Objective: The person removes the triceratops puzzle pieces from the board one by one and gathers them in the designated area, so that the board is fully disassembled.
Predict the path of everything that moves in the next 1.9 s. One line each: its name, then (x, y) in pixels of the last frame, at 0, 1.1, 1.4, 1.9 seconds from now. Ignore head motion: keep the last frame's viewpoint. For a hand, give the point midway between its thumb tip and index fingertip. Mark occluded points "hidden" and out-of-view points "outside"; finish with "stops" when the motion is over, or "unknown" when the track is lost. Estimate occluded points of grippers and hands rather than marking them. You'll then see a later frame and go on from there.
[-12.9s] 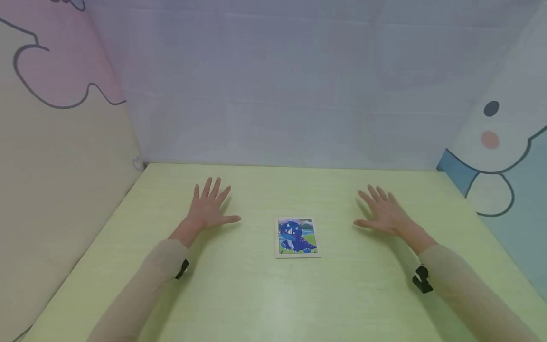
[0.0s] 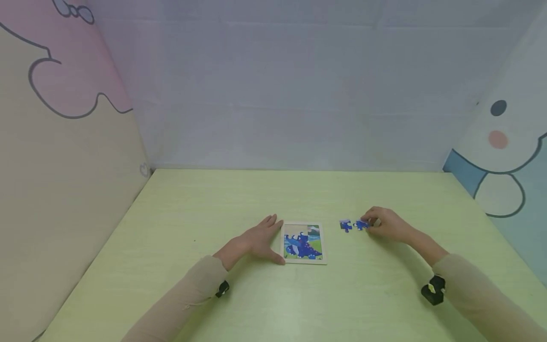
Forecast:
right hand: (363, 225) (363, 223) (353, 221) (322, 224)

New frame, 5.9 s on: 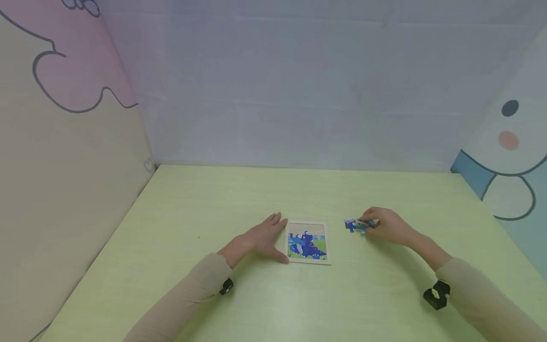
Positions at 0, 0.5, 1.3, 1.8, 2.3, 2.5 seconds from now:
mountain and lake corner puzzle piece: (362, 225) (379, 227) (386, 226) (386, 226) hidden hidden
right hand: (362, 225) (380, 226) (385, 227) (385, 224) (363, 219) (347, 222)

